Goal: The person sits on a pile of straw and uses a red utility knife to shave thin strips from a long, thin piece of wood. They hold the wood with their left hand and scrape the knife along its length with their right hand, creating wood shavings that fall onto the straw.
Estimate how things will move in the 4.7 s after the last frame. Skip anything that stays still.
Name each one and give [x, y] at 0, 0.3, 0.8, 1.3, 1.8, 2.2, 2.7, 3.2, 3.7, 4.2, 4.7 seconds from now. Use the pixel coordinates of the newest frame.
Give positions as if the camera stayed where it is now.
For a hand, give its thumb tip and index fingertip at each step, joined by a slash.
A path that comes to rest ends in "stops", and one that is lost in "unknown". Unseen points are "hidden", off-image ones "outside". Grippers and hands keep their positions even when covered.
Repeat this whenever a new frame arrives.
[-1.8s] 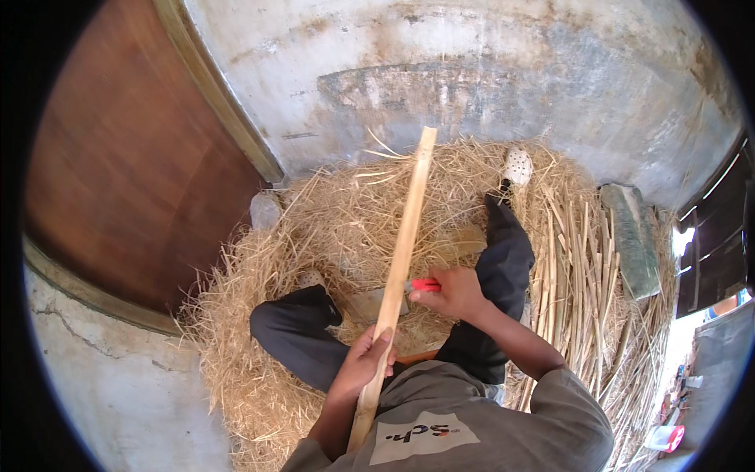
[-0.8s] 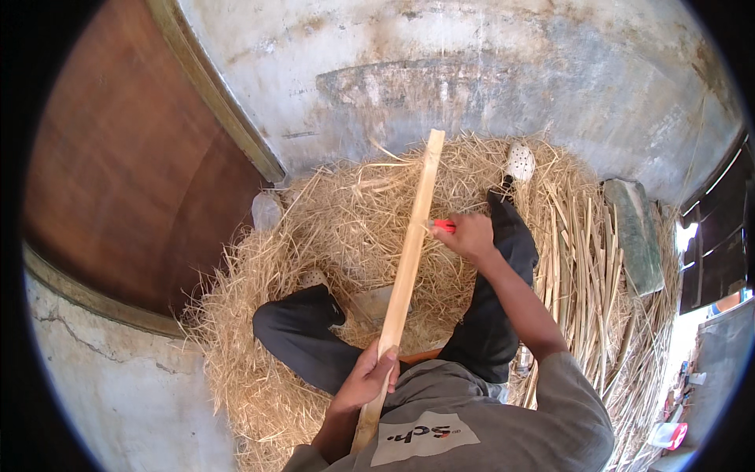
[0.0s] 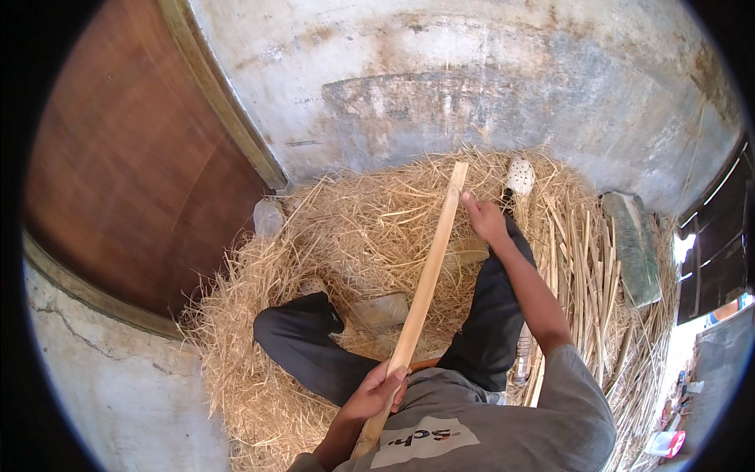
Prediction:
long pale wooden strip: [422, 300] [407, 290] [403, 296] [419, 309] [406, 299] [406, 290] [399, 291] [408, 296] [415, 310] [394, 302] [396, 295]
red utility knife: [475, 204] [432, 291] [428, 280] [462, 207] [448, 245] [435, 281] [426, 279] [442, 248] [471, 200] [430, 293] [426, 274]
left hand: [402, 370]/[410, 374] [393, 356]/[403, 360] [386, 357]/[400, 362] [395, 370]/[408, 377] [395, 361]/[404, 365] [395, 354]/[404, 359] [390, 358]/[396, 363] [395, 364]/[401, 370] [403, 370]/[408, 374] [390, 359]/[394, 361] [389, 361]/[394, 362]
right hand: [458, 202]/[475, 219] [418, 304]/[445, 294] [412, 297]/[441, 282] [447, 209]/[466, 213] [436, 264]/[448, 280] [419, 287]/[447, 278] [410, 292]/[435, 273] [424, 255]/[445, 248] [457, 191]/[473, 208] [415, 303]/[436, 294] [410, 284]/[433, 275]

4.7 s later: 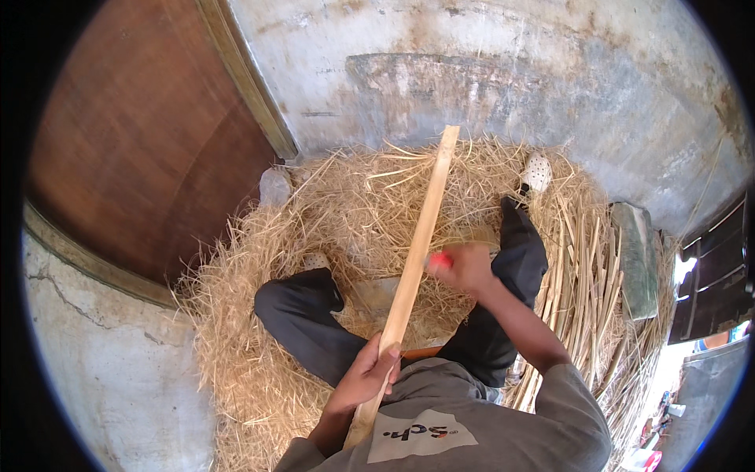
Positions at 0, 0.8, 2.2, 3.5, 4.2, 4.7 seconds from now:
long pale wooden strip: [410, 280] [423, 293] [406, 282] [412, 271] [418, 272] [422, 278]
red utility knife: [440, 261] [482, 197] [440, 246] [440, 258] [448, 240] [445, 271]
right hand: [424, 270]/[446, 262] [469, 193]/[484, 204] [426, 255]/[447, 247] [425, 271]/[456, 261] [439, 233]/[459, 232] [432, 273]/[448, 265]

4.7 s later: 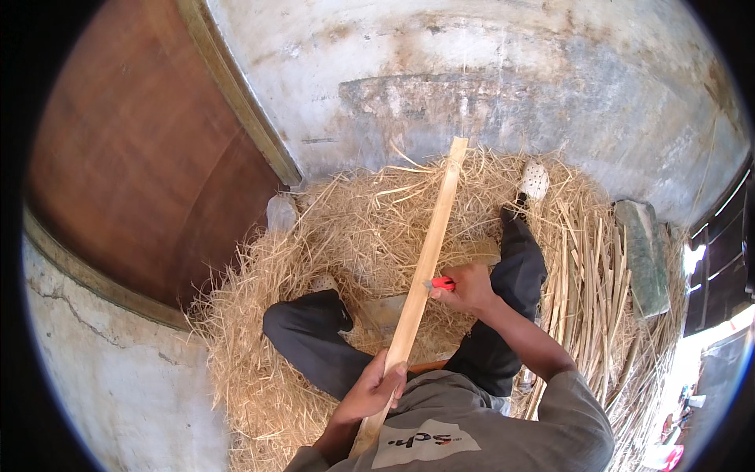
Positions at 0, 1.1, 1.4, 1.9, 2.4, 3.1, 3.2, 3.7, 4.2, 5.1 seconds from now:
long pale wooden strip: [419, 290] [424, 301] [416, 302] [365, 276] [397, 286] [419, 298] [423, 298] [388, 288] [388, 287] [398, 287]
red utility knife: [444, 283] [479, 203] [470, 205] [483, 199] [484, 238] [477, 185] [481, 182] [525, 188] [456, 222] [520, 166]
left hand: [405, 364]/[408, 363] [411, 363]/[413, 355] [409, 354]/[411, 350] [368, 342]/[372, 339] [392, 350]/[396, 349] [407, 362]/[409, 359] [410, 363]/[413, 359] [383, 347]/[387, 336] [375, 347]/[373, 320] [386, 378]/[379, 344]
right hand: [430, 285]/[446, 277] [463, 201]/[476, 208] [454, 207]/[471, 210] [477, 194]/[487, 213] [472, 230]/[477, 247] [457, 174]/[461, 179] [461, 177]/[468, 183] [509, 182]/[508, 191] [442, 231]/[458, 219] [517, 157]/[527, 176]

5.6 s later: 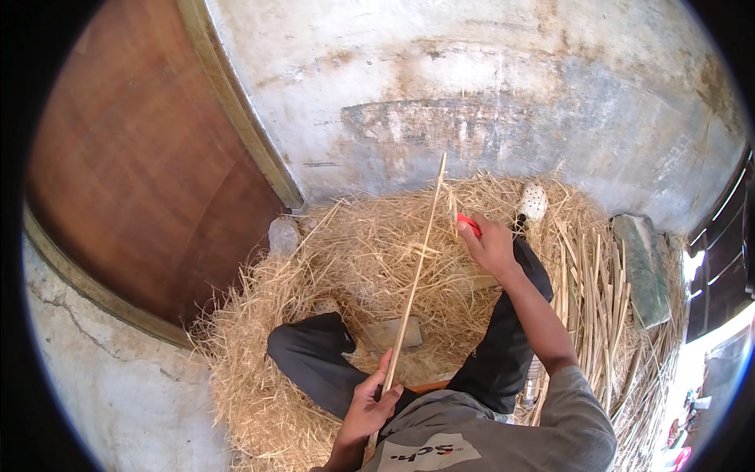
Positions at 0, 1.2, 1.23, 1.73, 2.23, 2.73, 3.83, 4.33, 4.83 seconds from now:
long pale wooden strip: [409, 302] [394, 316] [398, 316] [403, 315] [400, 315] [404, 322] [390, 323] [421, 333] [396, 318]
red utility knife: [470, 225] [416, 308] [421, 293] [421, 296] [416, 297] [433, 274] [420, 275] [473, 224] [480, 219]
left hand: [401, 388]/[390, 353] [387, 382]/[384, 342] [388, 382]/[384, 342] [397, 384]/[391, 344] [396, 380]/[387, 344] [398, 389]/[391, 354] [387, 387]/[380, 349] [409, 398]/[405, 359] [388, 399]/[381, 358]
right hand: [457, 225]/[473, 234] [401, 314]/[434, 302] [400, 317]/[434, 305] [405, 307]/[436, 298] [402, 307]/[428, 294] [415, 284]/[441, 283] [407, 285]/[432, 272] [459, 225]/[481, 230] [468, 214]/[483, 227]

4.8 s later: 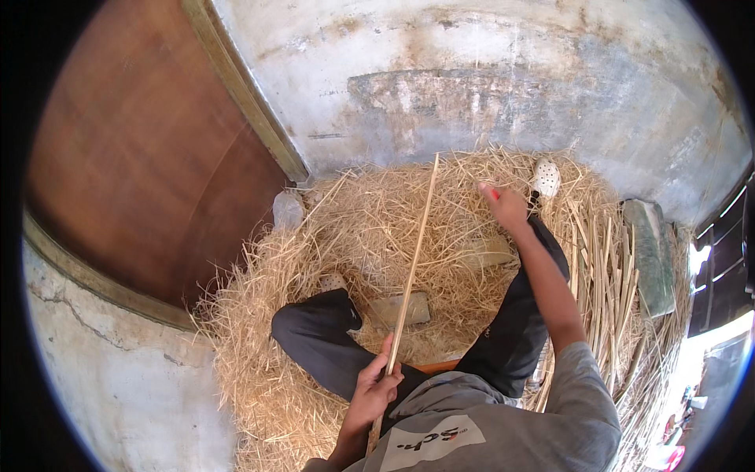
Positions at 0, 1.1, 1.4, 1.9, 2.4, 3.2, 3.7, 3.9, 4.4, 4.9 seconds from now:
long pale wooden strip: [407, 296] [416, 296] [421, 301] [436, 308] [422, 296] [458, 316] [413, 298] [418, 301] [415, 298] [425, 302]
red utility knife: [494, 195] [440, 255] [452, 231] [485, 198] [493, 214] [463, 261] [438, 296] [435, 284] [441, 253] [459, 223]
left hand: [398, 382]/[391, 339] [405, 380]/[398, 332] [408, 386]/[404, 336] [416, 390]/[417, 344] [406, 387]/[401, 338] [413, 424]/[416, 375] [394, 368]/[400, 321] [401, 372]/[404, 325] [402, 373]/[402, 325] [411, 382]/[411, 333]
right hand: [482, 188]/[496, 203] [426, 266]/[449, 259] [438, 240]/[460, 234] [476, 195]/[498, 201] [481, 206]/[491, 217] [517, 180]/[526, 203] [426, 303]/[445, 297] [421, 296]/[448, 291] [427, 260]/[449, 260] [450, 220]/[467, 226]

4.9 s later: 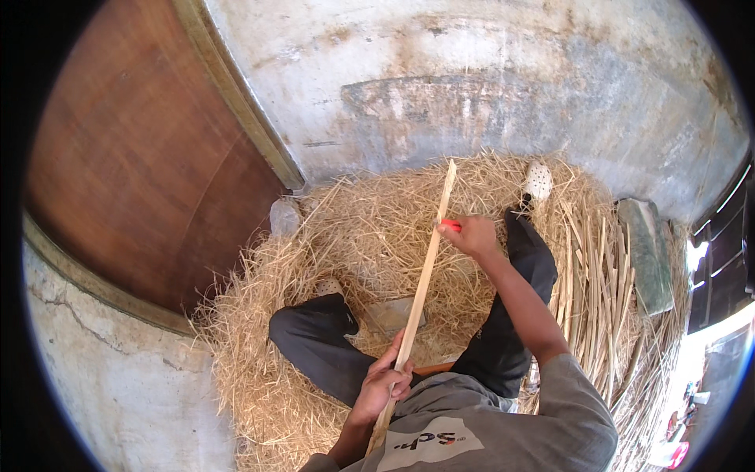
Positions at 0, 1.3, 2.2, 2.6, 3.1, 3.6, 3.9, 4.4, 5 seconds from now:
long pale wooden strip: [418, 303] [415, 298] [413, 304] [423, 315] [403, 303] [425, 310] [430, 319] [420, 309] [417, 311]
red utility knife: [451, 225] [437, 270] [438, 251] [468, 214] [469, 213] [471, 212] [477, 201] [489, 206] [439, 299]
left hand: [405, 381]/[405, 334] [412, 346]/[405, 315] [410, 360]/[402, 328] [416, 374]/[410, 342] [396, 379]/[390, 343] [416, 369]/[409, 339] [421, 372]/[415, 344] [406, 357]/[408, 336] [410, 348]/[418, 354]
right hand: [441, 223]/[459, 229] [425, 279]/[446, 273] [429, 243]/[448, 252] [455, 208]/[466, 219] [473, 192]/[483, 212] [453, 210]/[464, 203] [462, 199]/[467, 200] [476, 205]/[481, 209] [428, 307]/[447, 302]

